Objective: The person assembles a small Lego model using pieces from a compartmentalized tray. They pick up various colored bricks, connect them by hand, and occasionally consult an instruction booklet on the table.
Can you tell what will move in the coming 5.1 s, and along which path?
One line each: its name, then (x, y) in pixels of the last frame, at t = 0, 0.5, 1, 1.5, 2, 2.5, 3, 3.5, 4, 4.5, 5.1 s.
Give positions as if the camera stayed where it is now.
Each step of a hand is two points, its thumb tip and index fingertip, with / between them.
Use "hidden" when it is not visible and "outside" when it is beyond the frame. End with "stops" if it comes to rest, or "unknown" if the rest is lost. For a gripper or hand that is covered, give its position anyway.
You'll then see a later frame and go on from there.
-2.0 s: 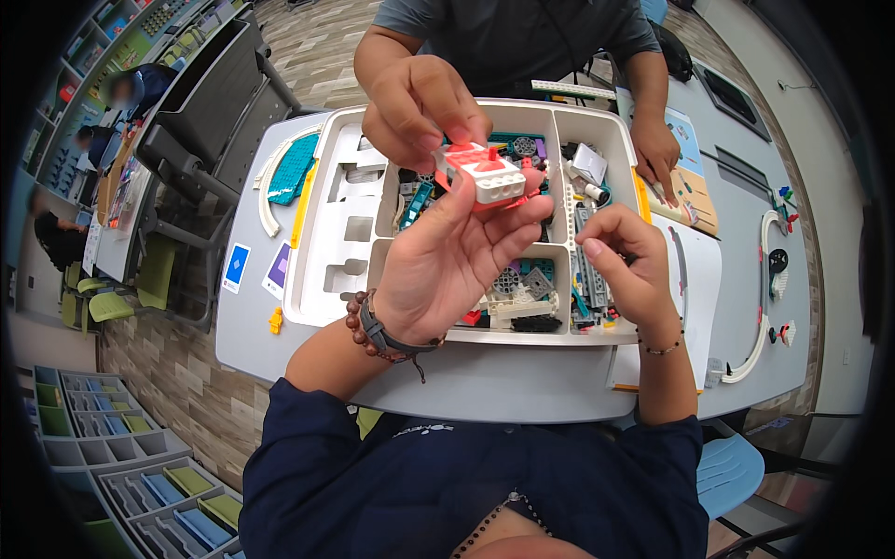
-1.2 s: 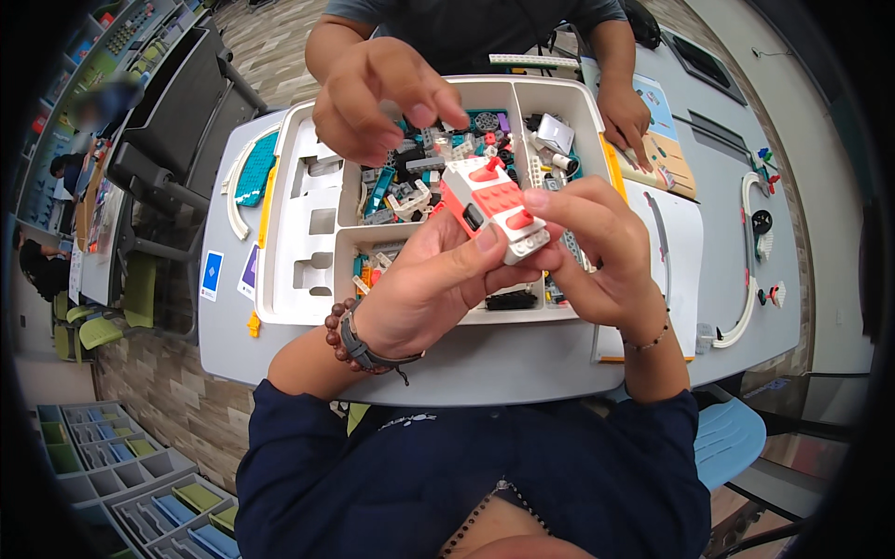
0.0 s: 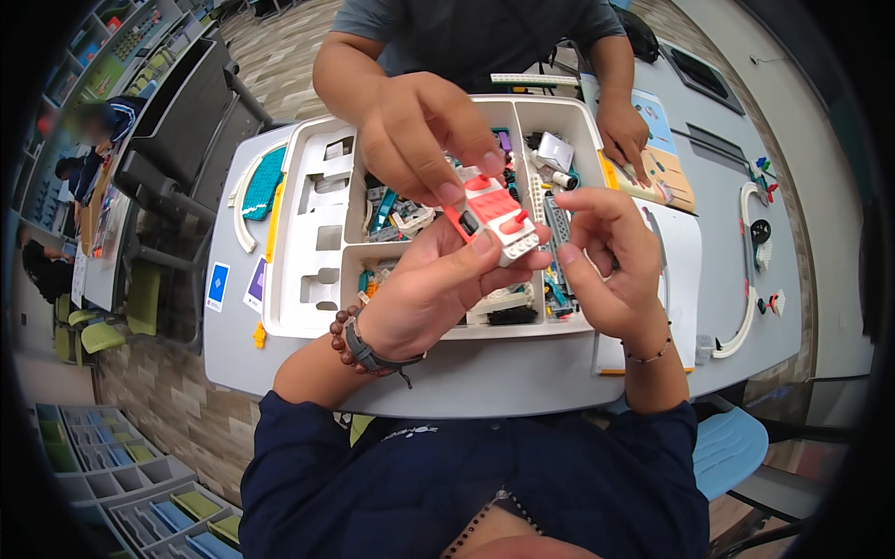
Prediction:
white and coral Lego motor: (491, 217) (497, 229) (503, 273) (490, 363) (481, 377) (479, 379) (458, 297) (367, 241) (382, 223) (364, 306) (444, 423)
short red Lego axle: (519, 218) (525, 229) (549, 305) (544, 338) (535, 352) (534, 350) (643, 254) (589, 181) (696, 213) hidden hidden
short red Lego axle: (482, 177) (507, 211) (533, 247) (529, 378) (516, 378) (517, 378) (492, 278) (351, 197) (366, 177) hidden hidden
long black Lego axle: hidden hidden (625, 346) (618, 382) (601, 383) (598, 376) (636, 283) (655, 206) hidden hidden hidden
left hand: (494, 233)/(523, 203) (500, 244)/(523, 208) (525, 332)/(535, 236) (541, 372)/(539, 321) (536, 370)/(525, 331) (537, 372)/(520, 335) (508, 326)/(490, 279) (412, 286)/(417, 218) (404, 233)/(418, 198) (392, 322)/(391, 301) (453, 428)/(454, 423)
right hand: (571, 255)/(560, 202) (561, 270)/(547, 219) (553, 303)/(552, 282) (552, 337)/(558, 323) (540, 350)/(541, 333) (529, 346)/(547, 331) (629, 255)/(637, 241) (601, 183)/(599, 181) (699, 221)/(700, 214) (590, 349)/(593, 317) (468, 412)/(470, 400)

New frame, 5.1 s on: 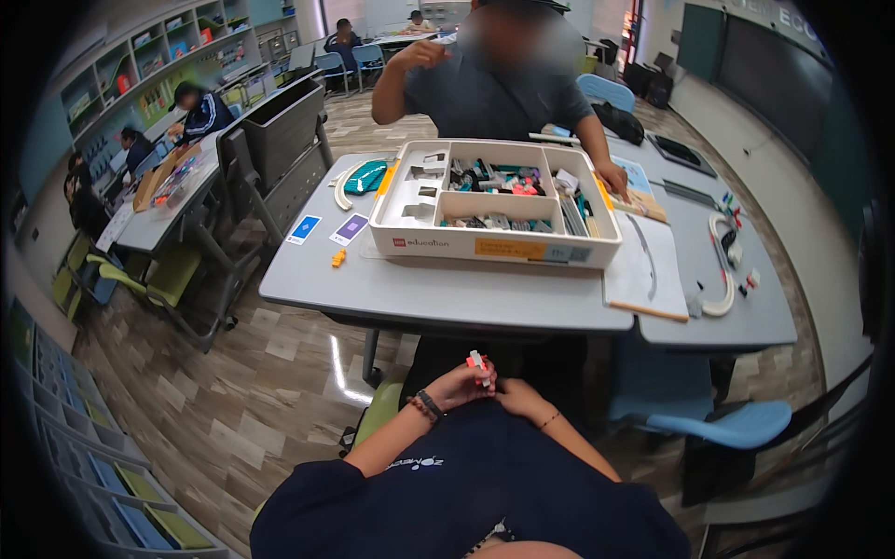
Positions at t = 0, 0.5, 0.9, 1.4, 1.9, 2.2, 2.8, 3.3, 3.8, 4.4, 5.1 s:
white and coral Lego motor: (480, 370) (480, 372) (492, 378) (548, 241) (563, 174) (561, 179) (551, 170) (550, 181) (504, 131) (513, 140) (557, 175)
long black Lego axle: hidden hidden hidden (617, 269) (627, 189) (619, 190) (588, 190) (589, 198) hidden hidden (603, 166)
left hand: (488, 374)/(489, 373) (485, 359)/(490, 368) (504, 371)/(503, 367) (563, 275)/(565, 240) (581, 201)/(574, 171) (577, 197)/(572, 173) (569, 177)/(560, 173) (561, 162)/(571, 178) (499, 110)/(511, 132) (501, 117)/(530, 135) (547, 144)/(562, 167)
right hand: (494, 396)/(494, 391) (504, 368)/(505, 364) (508, 371)/(508, 370) (568, 256)/(575, 232) (598, 194)/(584, 162) (594, 198)/(580, 167) (568, 182)/(568, 169) (564, 190)/(571, 183) (588, 191)/(591, 186) (589, 191)/(590, 192) (602, 165)/(600, 168)

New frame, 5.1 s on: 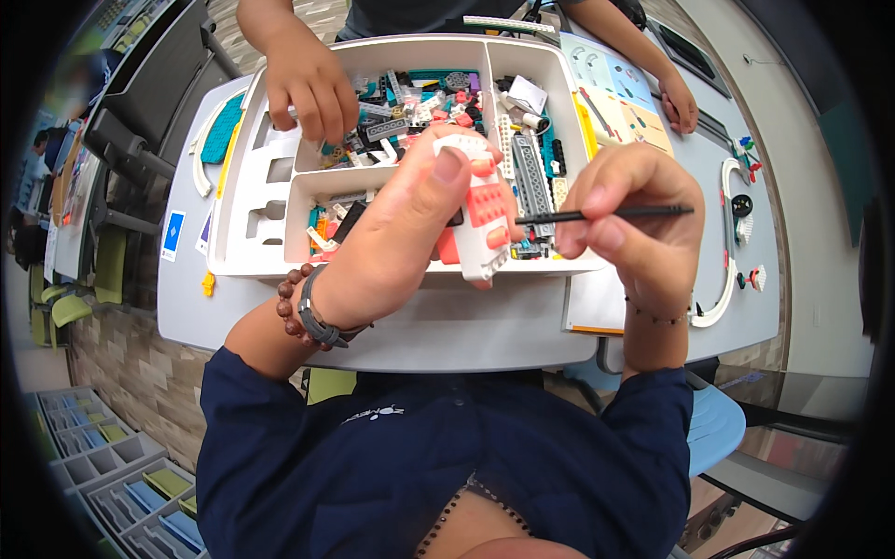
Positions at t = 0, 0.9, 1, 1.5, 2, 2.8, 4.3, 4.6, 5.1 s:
white and coral Lego motor: (475, 207) (459, 202) (460, 187) (315, 79) (322, 89) (313, 92) (477, 175) stops
long black Lego axle: (604, 214) (591, 234) (588, 215) (577, 84) (573, 97) (567, 96) (604, 171) (605, 174) (604, 189)
left hand: (446, 135)/(499, 157) (460, 169)/(479, 137) (451, 148)/(470, 121) (267, 48)/(341, 39) (285, 54)/(359, 52) (283, 60)/(345, 57) (464, 161)/(487, 143) (484, 174)/(485, 133) (500, 207)/(481, 133)
right hand: (604, 215)/(595, 209) (572, 237)/(572, 216) (577, 211)/(575, 192) (585, 103)/(573, 77) (576, 112)/(574, 81) (574, 93)/(564, 78) (631, 169)/(629, 138) (602, 180)/(628, 145) (544, 205)/(561, 173)

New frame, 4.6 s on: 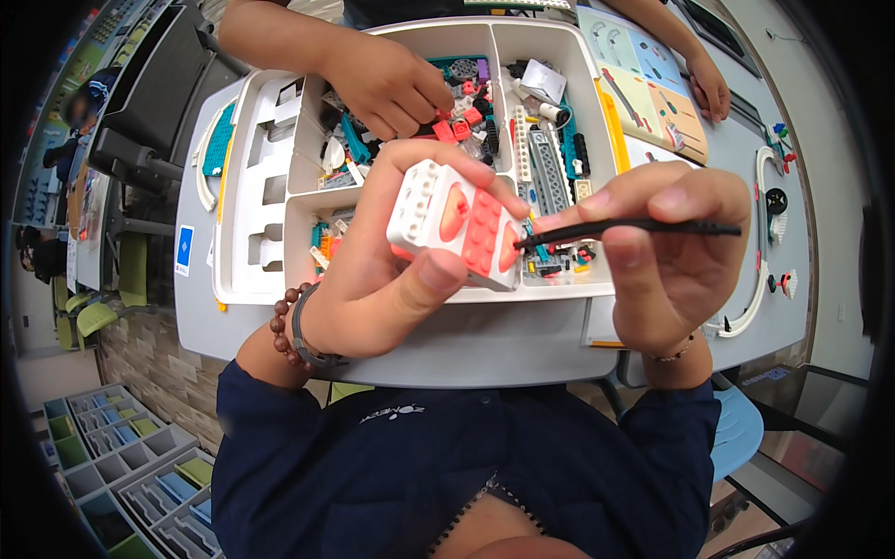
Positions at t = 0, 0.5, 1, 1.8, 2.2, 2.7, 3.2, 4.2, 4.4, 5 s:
white and coral Lego motor: (459, 226) (460, 224) (456, 218) (431, 159) (469, 183) (498, 281) (505, 317) (502, 314) (510, 303) (498, 236)
long black Lego axle: (628, 226) (627, 235) (611, 239) (522, 88) (562, 131) (586, 345) (576, 400) (579, 381) (582, 368) (591, 215)
long black Lego axle: (688, 160) (688, 160) (688, 160) (688, 160) (678, 151) (674, 244) (629, 333) (601, 315) (609, 300) (530, 151)
left hand: (448, 267)/(478, 158) (476, 298)/(472, 158) (470, 264)/(474, 149) (374, 122)/(452, 113) (426, 138)/(488, 145) (495, 210)/(561, 246) (507, 239)/(561, 271) (502, 228)/(554, 272) (507, 228)/(553, 265) (524, 315)/(505, 160)
right hand: (624, 233)/(661, 186) (551, 251)/(572, 214) (531, 245)/(553, 209) (717, 152)/(720, 148) (702, 165)/(705, 164) (637, 237)/(631, 208) (575, 322)/(591, 306) (543, 301)/(561, 287) (546, 295)/(561, 282) (641, 222)/(641, 154)

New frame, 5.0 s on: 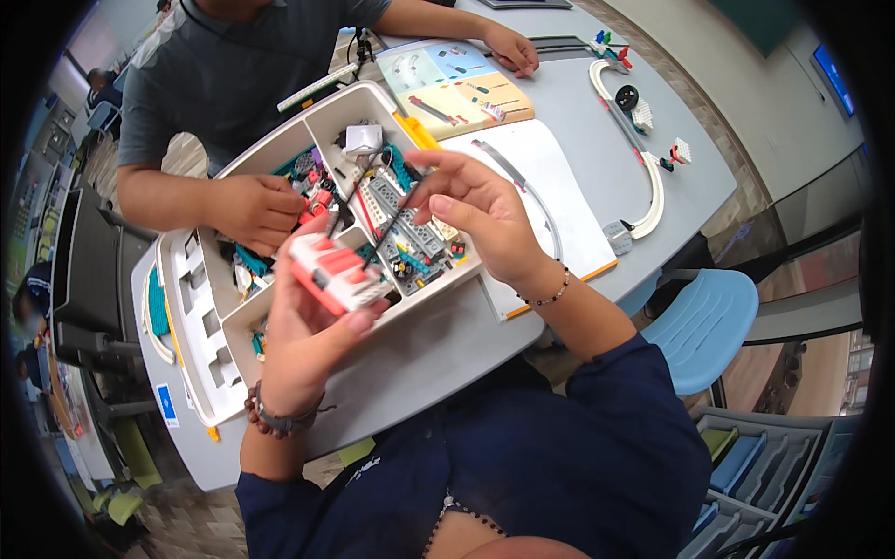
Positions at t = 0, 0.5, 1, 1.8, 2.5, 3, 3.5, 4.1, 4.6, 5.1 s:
white and coral Lego motor: (336, 275) (342, 318) (332, 322) (340, 320) (339, 314) (304, 305) (309, 303) (338, 327) (336, 333) (329, 320)
long black Lego axle: (393, 224) (393, 267) (386, 285) (404, 290) (419, 290) (375, 340) (384, 339) (381, 385) (390, 398) (386, 383)
long black Lego axle: (340, 207) (351, 257) (341, 291) (365, 285) (410, 272) (390, 289) (403, 291) (430, 364) (434, 367) (424, 350)
small yellow Lego pin: hidden hidden hidden hidden hidden hidden hidden (355, 272) (344, 301) (344, 285)
left hand: (375, 317)/(324, 224) (382, 354)/(309, 269) (375, 368)/(297, 276) (379, 365)/(312, 273) (370, 357)/(315, 260) (318, 339)/(302, 255) (332, 334)/(308, 255) (351, 369)/(338, 275) (349, 373)/(343, 287) (346, 360)/(333, 273)
right hand: (433, 204)/(412, 156) (424, 260)/(367, 221) (431, 262)/(405, 217) (501, 165)/(477, 127) (484, 125)/(471, 104) (415, 238)/(410, 238) (417, 241)/(417, 239) (361, 270)/(359, 256) (365, 302)/(352, 285) (371, 260)/(364, 252)

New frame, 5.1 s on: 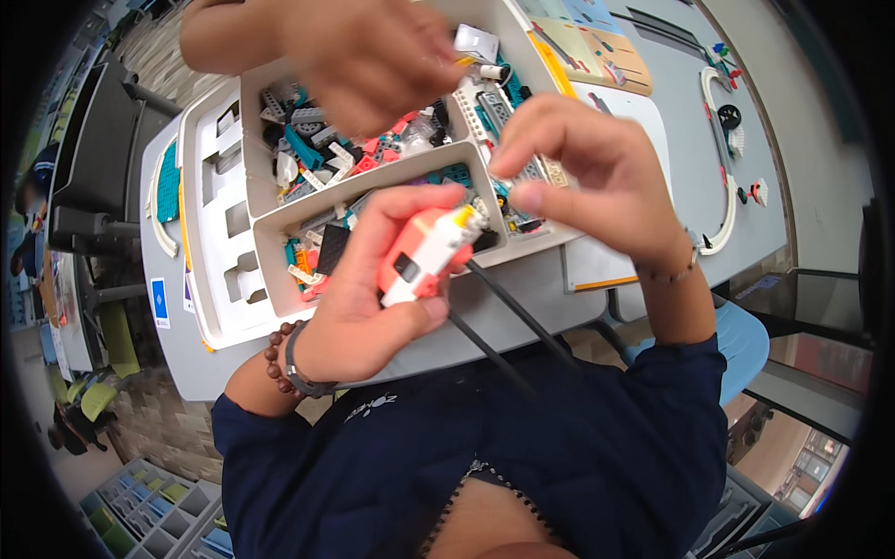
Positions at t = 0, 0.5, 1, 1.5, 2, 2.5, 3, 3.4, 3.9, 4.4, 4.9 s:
white and coral Lego motor: (431, 254) (407, 232) (418, 230) (422, 262) (413, 271) (423, 248) (428, 254) (429, 263) (428, 271) (423, 258) (419, 249)
long black Lego axle: (489, 352) (475, 331) (486, 328) (464, 372) (455, 369) (488, 338) (503, 325) (495, 324) (474, 319) (491, 331) (483, 343)
long black Lego axle: (519, 312) (504, 283) (523, 283) (497, 333) (480, 343) (505, 299) (519, 289) (518, 287) (510, 292) (515, 291) (516, 301)
small yellow Lego pin: (464, 215) (425, 183) (447, 182) (456, 227) (432, 246) (435, 213) (440, 221) (460, 229) (462, 237) (456, 220) (445, 209)
small yellow Lego pin: (464, 61) (464, 61) (468, 128) (470, 222) (468, 209) (466, 200) (460, 200) (467, 206) (462, 206) (456, 205) (449, 205)
small teal Lego connector: hidden hidden hidden hidden hidden hidden hidden hidden (416, 20) (416, 20) (473, 117)
left hand: (439, 310)/(452, 194) (413, 289)/(418, 171) (436, 291)/(430, 172) (424, 322)/(443, 199) (411, 324)/(435, 217) (444, 298)/(430, 194) (446, 298)/(439, 199) (451, 303)/(463, 212) (447, 308)/(465, 224) (446, 304)/(443, 199) (443, 294)/(437, 201)
right hand: (519, 198)/(511, 183) (529, 177)/(519, 169) (420, 110)/(427, 105) (495, 215)/(490, 202) (483, 246)/(484, 232) (622, 93)/(616, 65) (611, 98)/(612, 70) (612, 97)/(611, 68) (616, 98)/(612, 66) (438, 115)/(439, 92) (486, 123)/(466, 96)

